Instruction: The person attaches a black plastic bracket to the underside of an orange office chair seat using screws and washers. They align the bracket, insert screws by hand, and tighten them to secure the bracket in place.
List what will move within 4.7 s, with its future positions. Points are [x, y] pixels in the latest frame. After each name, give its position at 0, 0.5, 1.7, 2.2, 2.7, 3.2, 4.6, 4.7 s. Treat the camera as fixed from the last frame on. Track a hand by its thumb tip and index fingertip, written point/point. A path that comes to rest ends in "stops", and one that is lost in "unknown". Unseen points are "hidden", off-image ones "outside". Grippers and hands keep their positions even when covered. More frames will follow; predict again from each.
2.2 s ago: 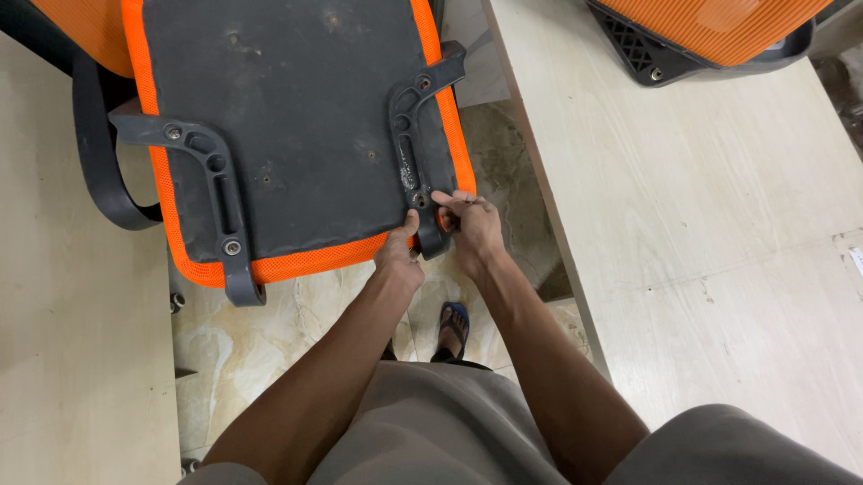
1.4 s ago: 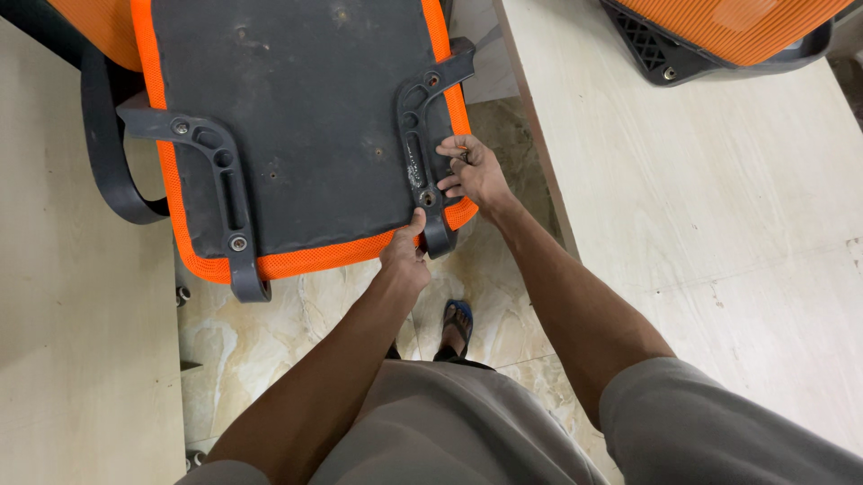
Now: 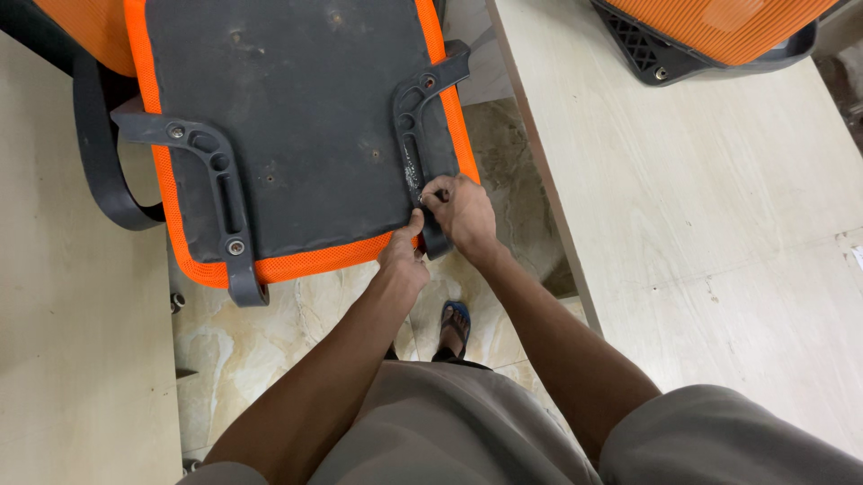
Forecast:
dark metal screw: hidden [454, 193] [447, 195] [428, 198] stops
right hand: [425, 197]/[427, 194] [435, 188]/[437, 195] [438, 195]/[445, 190] [425, 204]/[432, 193] [424, 200]/[430, 192] [425, 198]/[430, 191] [424, 204]/[431, 180] [426, 199]/[428, 187]

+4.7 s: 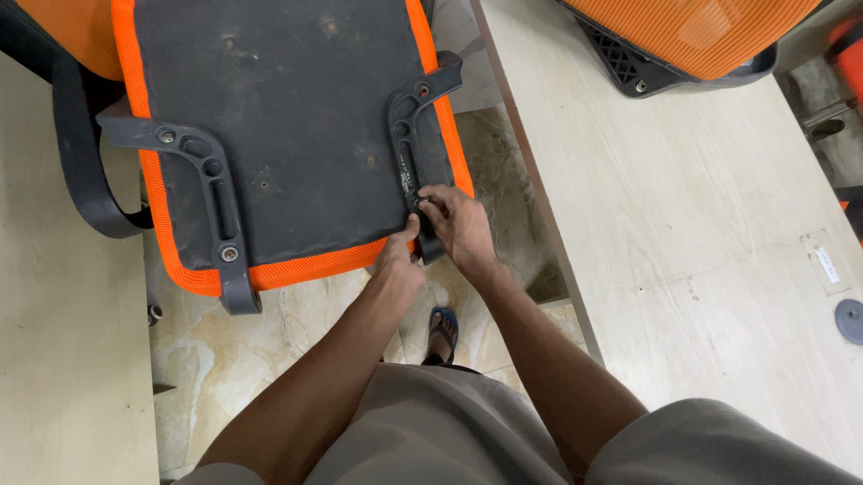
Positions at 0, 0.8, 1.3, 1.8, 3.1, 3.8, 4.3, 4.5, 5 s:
right hand: [422, 203]/[424, 191] [421, 200]/[432, 198] [420, 207]/[422, 203] [435, 199]/[435, 190] [417, 211]/[435, 215] [412, 205]/[432, 203] stops

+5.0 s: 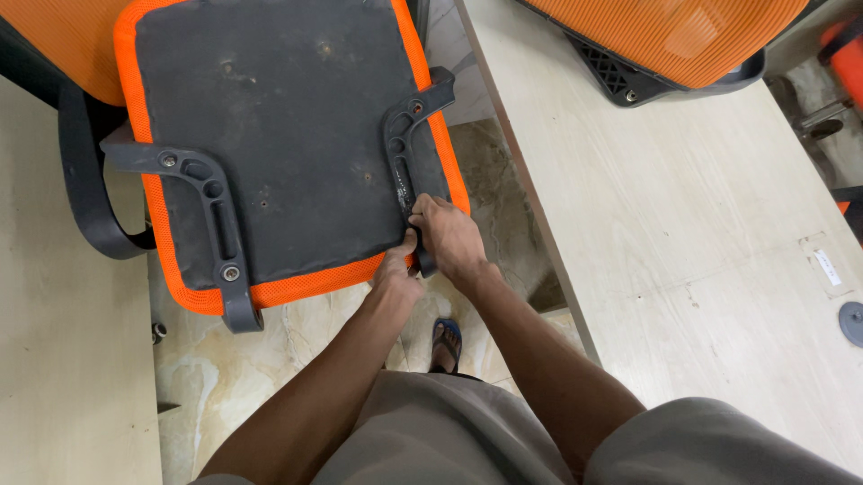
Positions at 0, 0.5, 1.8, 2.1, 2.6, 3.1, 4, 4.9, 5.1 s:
left hand: [412, 229]/[411, 232] [393, 223]/[404, 234] [379, 220]/[383, 229] stops
right hand: [412, 216]/[421, 215] [404, 206]/[423, 206] [388, 212]/[409, 200] [396, 213]/[404, 194] [392, 208]/[412, 204] [398, 214]/[404, 205] [412, 220]/[407, 198] [393, 211]/[421, 215] [406, 216]/[399, 202]

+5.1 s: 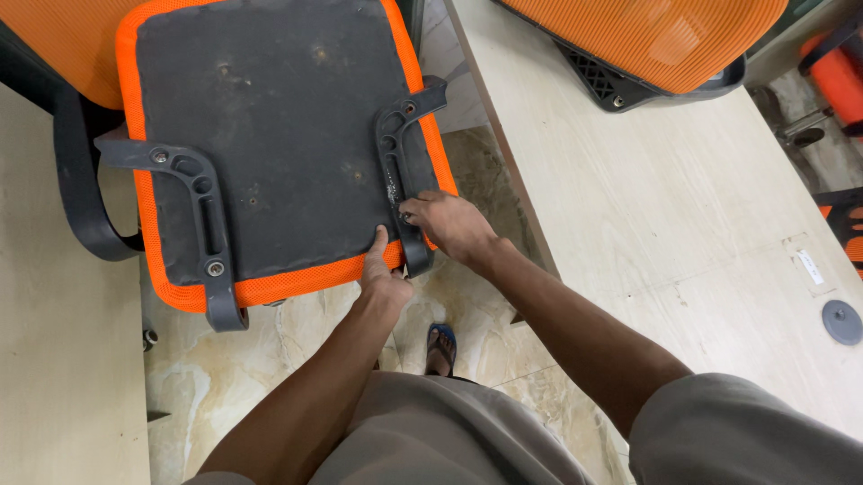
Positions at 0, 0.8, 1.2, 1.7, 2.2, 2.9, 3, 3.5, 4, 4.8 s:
left hand: [381, 224]/[386, 234] [382, 231]/[388, 241] [380, 233]/[389, 245] [380, 233]/[389, 241] [380, 232]/[390, 240] [400, 228]/[389, 233] [406, 230]/[389, 232] [408, 236]/[387, 235] stops
right hand: [410, 218]/[403, 204] [411, 229]/[409, 214] [410, 229]/[413, 220] [404, 230]/[415, 218] [407, 223]/[409, 217] [402, 216]/[417, 211] [400, 215]/[418, 211] [405, 220]/[402, 212] stops

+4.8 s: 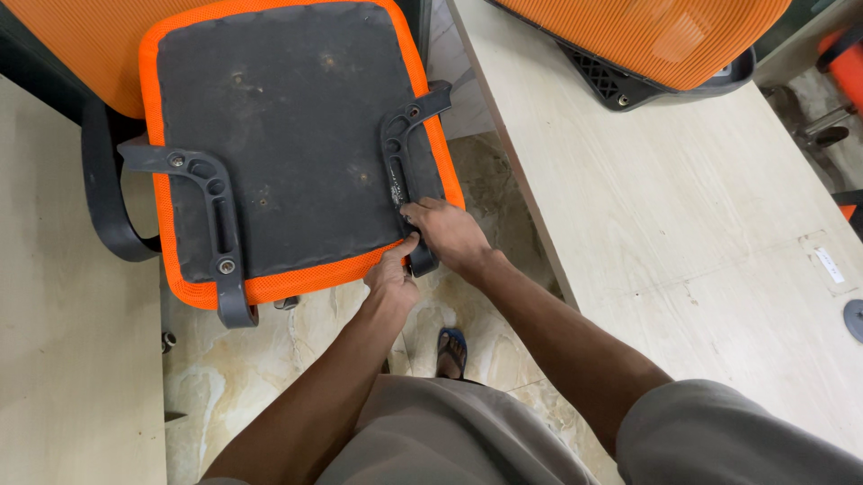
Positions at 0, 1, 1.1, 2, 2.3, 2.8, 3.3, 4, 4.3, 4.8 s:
right hand: [418, 224]/[406, 212] [410, 221]/[410, 214] [411, 221]/[413, 215] [411, 223]/[409, 214] [405, 217]/[418, 200] [410, 214]/[411, 194] [410, 210]/[411, 202] [400, 208]/[423, 205] [406, 209]/[413, 205] [408, 208]/[414, 202]

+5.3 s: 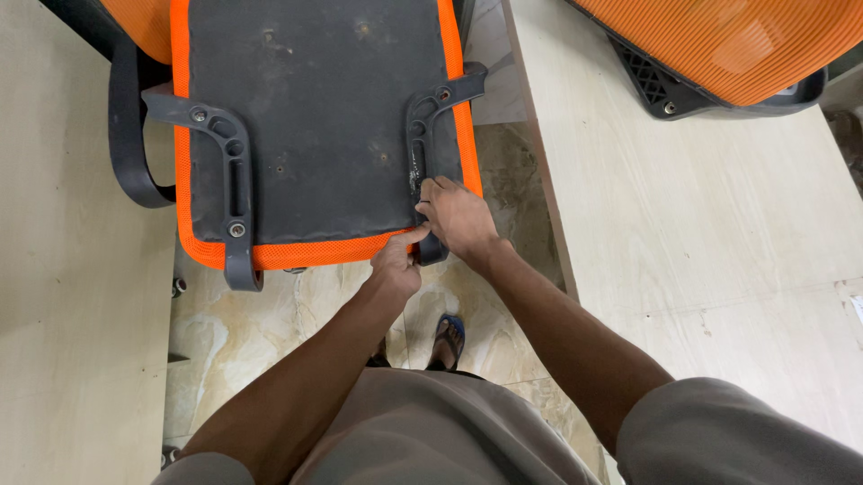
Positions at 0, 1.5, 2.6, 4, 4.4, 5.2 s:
right hand: [420, 205]/[431, 198] [417, 208]/[434, 202] [434, 219]/[430, 213] [420, 214]/[437, 213] stops

